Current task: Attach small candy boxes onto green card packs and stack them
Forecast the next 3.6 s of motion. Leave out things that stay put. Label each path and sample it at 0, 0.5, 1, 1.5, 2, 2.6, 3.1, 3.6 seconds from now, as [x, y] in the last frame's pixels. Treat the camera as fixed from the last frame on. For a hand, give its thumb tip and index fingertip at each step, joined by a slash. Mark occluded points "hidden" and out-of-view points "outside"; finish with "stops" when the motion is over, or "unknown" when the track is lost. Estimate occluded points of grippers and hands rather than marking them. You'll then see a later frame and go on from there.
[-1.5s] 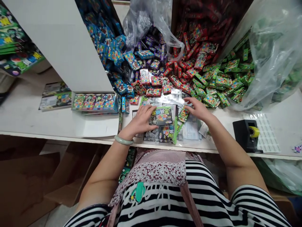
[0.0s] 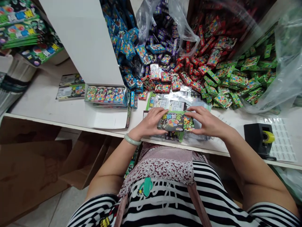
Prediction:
green and black card pack: [171, 121] [169, 116] [160, 113] [157, 110] [159, 112] [162, 115] [162, 114] [157, 113]
small red candy box: [176, 82] [176, 82] [174, 83] [178, 104] [184, 99] [180, 109] [173, 110] hidden
left hand: [168, 132]/[169, 111] [167, 128]/[165, 106] [161, 126]/[154, 103] [158, 123]/[150, 101] [159, 124]/[154, 103] [162, 128]/[158, 105] [163, 127]/[157, 104] [159, 126]/[153, 105]
right hand: [190, 131]/[183, 116] [179, 124]/[177, 112] [174, 82]/[179, 77] [186, 107]/[181, 105] [181, 109]/[184, 93] [184, 116]/[178, 102] [175, 123]/[172, 104] [173, 110]/[168, 99]

